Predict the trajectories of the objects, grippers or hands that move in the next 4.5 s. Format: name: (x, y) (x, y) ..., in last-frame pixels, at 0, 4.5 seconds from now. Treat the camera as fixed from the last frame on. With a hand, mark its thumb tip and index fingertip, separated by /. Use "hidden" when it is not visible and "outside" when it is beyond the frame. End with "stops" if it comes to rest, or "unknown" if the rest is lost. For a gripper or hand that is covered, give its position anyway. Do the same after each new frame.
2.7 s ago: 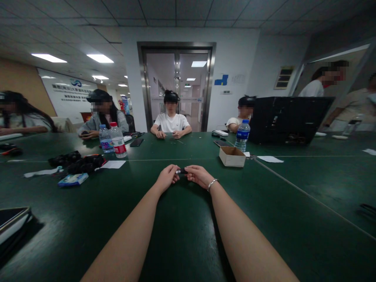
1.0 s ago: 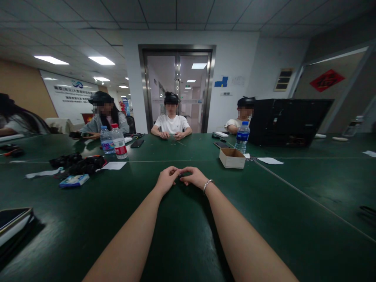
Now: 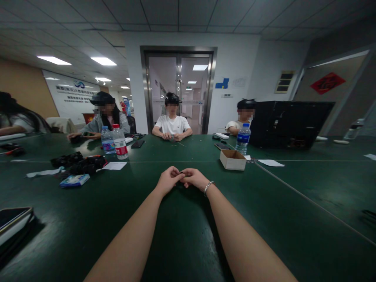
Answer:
small black gadget with silver metal part: (182, 175) (175, 176)
right hand: (180, 181)/(179, 176) (243, 168)/(237, 155)

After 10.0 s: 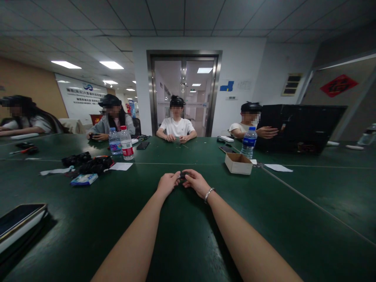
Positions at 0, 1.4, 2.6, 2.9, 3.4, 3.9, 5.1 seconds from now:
left hand: (180, 172)/(179, 183) (179, 174)/(178, 172) (178, 175)/(179, 175) (179, 175)/(180, 176) (179, 176)/(181, 177) (180, 176)/(180, 176) (180, 177)/(180, 174)

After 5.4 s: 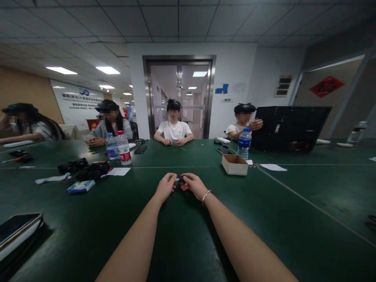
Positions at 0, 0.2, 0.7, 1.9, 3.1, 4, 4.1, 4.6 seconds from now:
right hand: (183, 178)/(181, 176) (183, 178)/(181, 176) (184, 178)/(181, 176) (184, 178)/(182, 176) (183, 179)/(181, 177) (179, 183)/(181, 178) (178, 184)/(180, 178) (182, 177)/(180, 180)

